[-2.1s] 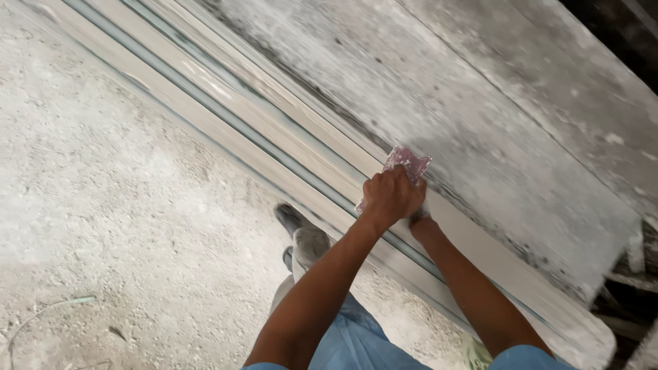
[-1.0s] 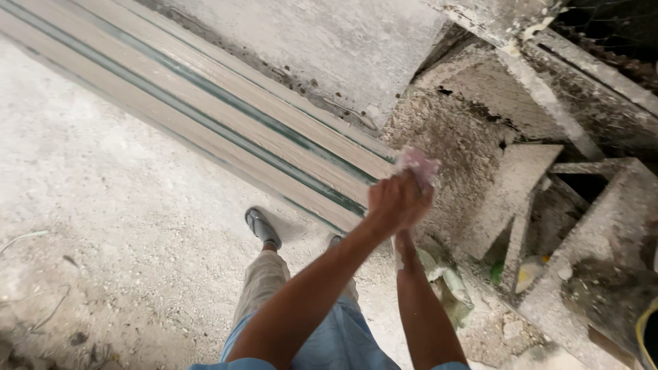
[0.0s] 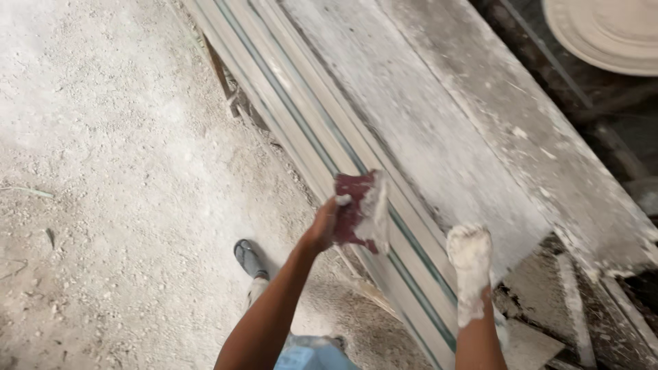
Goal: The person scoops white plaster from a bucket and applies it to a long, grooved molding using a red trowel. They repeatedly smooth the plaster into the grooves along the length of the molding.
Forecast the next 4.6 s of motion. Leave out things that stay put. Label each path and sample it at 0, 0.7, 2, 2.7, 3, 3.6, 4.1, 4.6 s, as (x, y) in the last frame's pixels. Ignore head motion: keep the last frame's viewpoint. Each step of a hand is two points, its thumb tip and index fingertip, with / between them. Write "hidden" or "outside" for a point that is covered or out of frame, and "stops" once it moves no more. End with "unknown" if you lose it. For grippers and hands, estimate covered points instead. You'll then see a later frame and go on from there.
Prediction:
red plastic plaster scraper: (360, 212) (166, 71) outside outside outside outside outside outside
left hand: (351, 199)/(369, 190) (141, 66)/(160, 64) outside outside outside outside outside outside
right hand: (479, 226)/(479, 232) (310, 21)/(307, 30) (239, 3)/outside outside outside outside outside outside

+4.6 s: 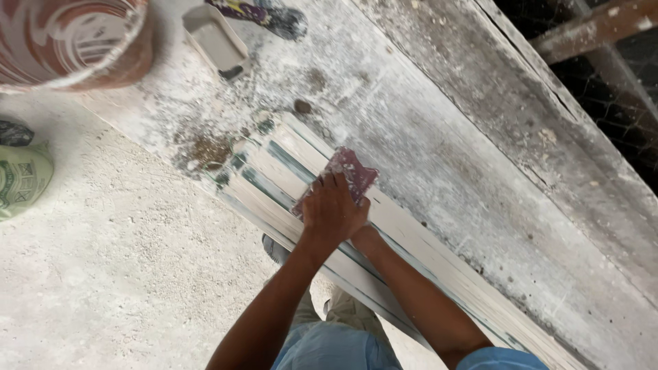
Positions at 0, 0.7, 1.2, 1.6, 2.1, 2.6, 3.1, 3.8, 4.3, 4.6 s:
red plastic plaster scraper: (339, 183) (486, 282) (601, 356) outside outside outside outside outside outside outside
left hand: (365, 201)/(336, 176) (512, 295)/(484, 265) (626, 369)/(597, 341) outside outside outside outside outside outside outside
right hand: (332, 199)/(331, 183) (424, 280)/(425, 252) (517, 330)/(514, 304) (587, 369)/(591, 344) outside outside outside outside outside (444, 285)/(446, 306)

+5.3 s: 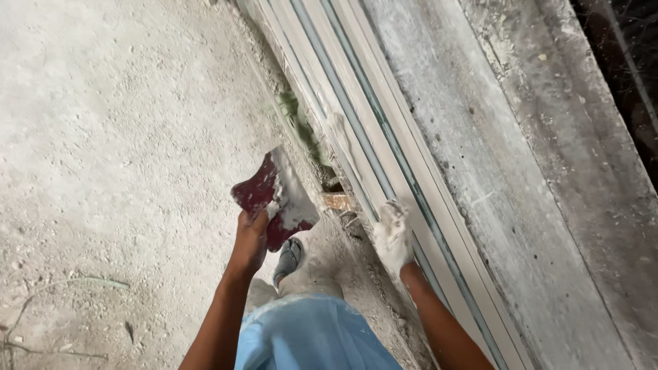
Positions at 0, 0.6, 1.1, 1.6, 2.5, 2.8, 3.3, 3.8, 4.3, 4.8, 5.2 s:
red plastic plaster scraper: (276, 199) (281, 172) (269, 51) outside (366, 44) (401, 121) (463, 242) outside outside outside outside
left hand: (270, 210)/(279, 201) (276, 177)/(282, 171) (260, 57)/(265, 62) outside (383, 56)/(362, 46) (414, 137)/(393, 124) (479, 265)/(451, 236) outside outside outside outside
right hand: (383, 224)/(400, 211) (322, 107)/(340, 77) (402, 13)/(401, 15) (390, 57)/(392, 63) (351, 80)/(354, 71) (374, 167)/(376, 154) (415, 252)/(423, 238) (482, 358)/(486, 345) outside outside outside

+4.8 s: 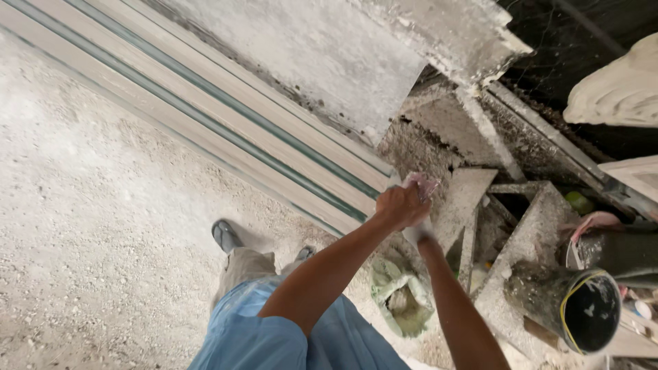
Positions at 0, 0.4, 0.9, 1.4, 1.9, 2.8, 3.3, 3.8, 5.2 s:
red plastic plaster scraper: (416, 192) (409, 192) (107, 78) outside outside outside outside outside (10, 19)
left hand: (429, 199)/(414, 189) (413, 178)/(417, 166) (108, 116)/(108, 79) outside outside outside outside outside (29, 21)/outside
right hand: (420, 205)/(417, 207) (435, 198)/(421, 204) (121, 29)/(125, 54) outside outside outside outside outside (94, 84)/(105, 64)

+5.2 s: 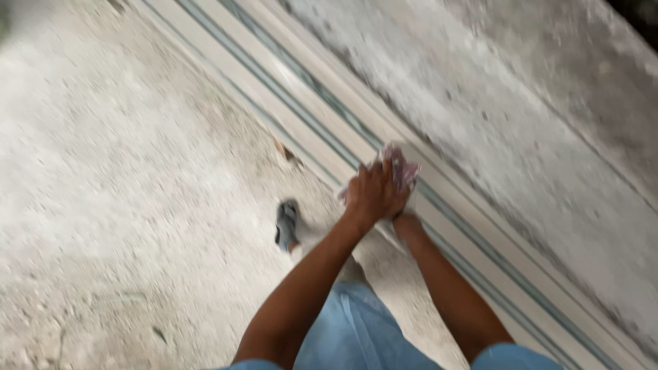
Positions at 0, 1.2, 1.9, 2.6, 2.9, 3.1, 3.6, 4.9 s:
red plastic plaster scraper: (387, 175) outside outside outside outside outside outside outside
left hand: (408, 183)/(382, 149) outside outside outside outside outside outside outside
right hand: (366, 190)/(371, 170) outside outside outside outside outside outside outside

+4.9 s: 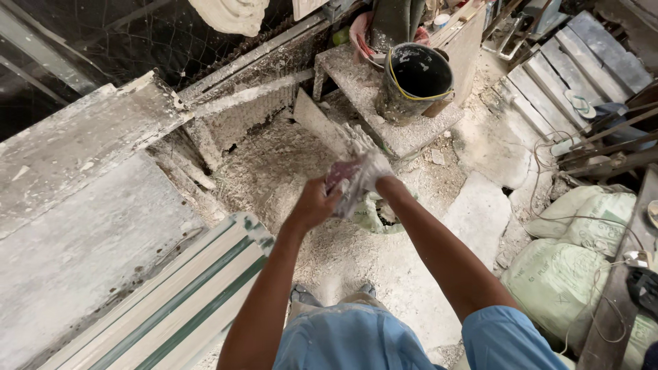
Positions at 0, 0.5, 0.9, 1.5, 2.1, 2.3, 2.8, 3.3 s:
red plastic plaster scraper: (347, 183) (329, 158) (369, 201) (364, 188) (354, 205) (360, 208) (282, 176) (238, 156)
left hand: (342, 187)/(351, 183) (327, 164)/(322, 172) (361, 196)/(358, 202) (365, 185)/(362, 188) (344, 211)/(349, 210) (342, 218)/(349, 215) (274, 170)/(283, 168) (234, 179)/(236, 169)
right hand: (357, 170)/(357, 165) (339, 173)/(334, 154) (343, 183)/(339, 176) (357, 187)/(348, 188) (379, 199)/(355, 196) (367, 192)/(354, 197) (413, 155)/(398, 163) (373, 187)/(373, 188)

